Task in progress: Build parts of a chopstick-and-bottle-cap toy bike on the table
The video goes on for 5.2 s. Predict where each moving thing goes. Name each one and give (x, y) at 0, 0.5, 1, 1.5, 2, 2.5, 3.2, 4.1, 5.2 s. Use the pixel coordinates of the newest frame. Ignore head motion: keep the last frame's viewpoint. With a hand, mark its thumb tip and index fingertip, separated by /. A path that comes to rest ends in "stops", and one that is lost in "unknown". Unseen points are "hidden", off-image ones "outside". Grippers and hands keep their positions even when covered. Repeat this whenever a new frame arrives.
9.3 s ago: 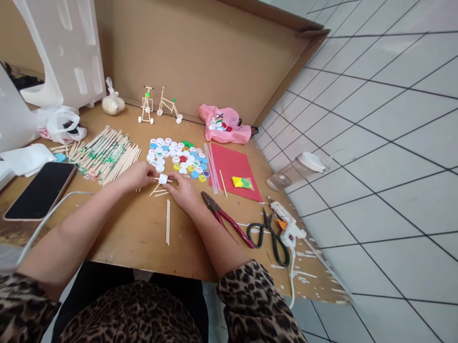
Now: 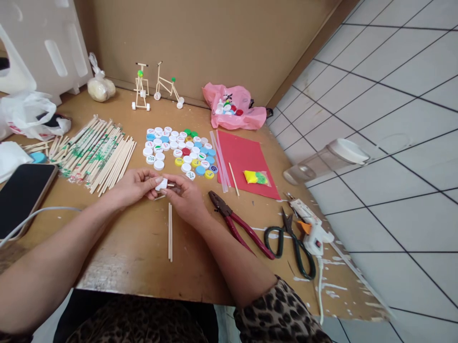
left hand: (169, 180)/(161, 183) (168, 193)/(160, 182) (170, 192)/(160, 184) (168, 190)/(158, 181) (170, 193)/(160, 183) (170, 190)/(160, 181) (166, 187)/(160, 180) (165, 178)/(153, 189) (167, 181)/(150, 193)

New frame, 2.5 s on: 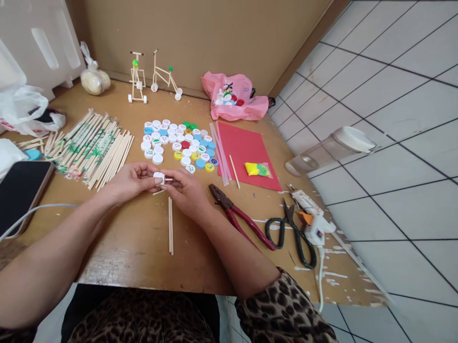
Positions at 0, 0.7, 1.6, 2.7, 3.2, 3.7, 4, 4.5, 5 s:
white bottle-cap wheel on a wooden axle: (159, 178) (159, 176) (166, 175) (165, 179) (169, 180) (170, 182) (171, 179) (165, 169) (163, 173)
left hand: (169, 184)/(159, 175) (166, 182)/(160, 174) (164, 172)/(152, 184) (166, 175)/(149, 188) (168, 176)/(154, 190) (169, 177)/(150, 190) (169, 174)/(153, 189) (164, 166)/(154, 180) (170, 182)/(167, 168)
right hand: (161, 184)/(154, 174) (161, 182)/(154, 172) (160, 182)/(159, 166) (160, 186)/(156, 172) (156, 187)/(156, 174) (160, 186)/(158, 173) (161, 184)/(164, 176) (169, 169)/(174, 172) (170, 174)/(173, 180)

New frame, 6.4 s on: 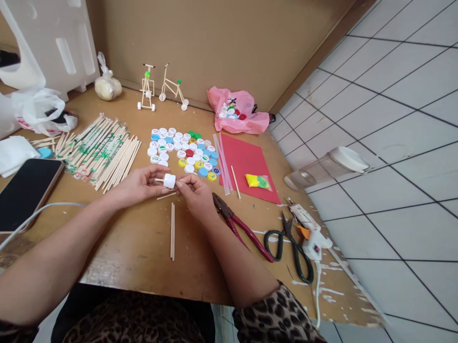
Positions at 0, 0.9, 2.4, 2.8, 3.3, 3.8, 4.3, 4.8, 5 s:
left hand: (170, 190)/(170, 175) (170, 183)/(164, 184) (170, 190)/(168, 184) (170, 189)/(169, 184) (153, 178)/(157, 175) (154, 178)/(159, 179) (143, 164)/(146, 164) (158, 183)/(167, 170) (160, 183)/(170, 173)
right hand: (175, 181)/(179, 188) (169, 187)/(165, 177) (165, 191)/(161, 179) (165, 190)/(161, 178) (166, 183)/(164, 173) (168, 187)/(169, 172) (182, 179)/(178, 179) (173, 182)/(169, 179) (170, 182)/(166, 180)

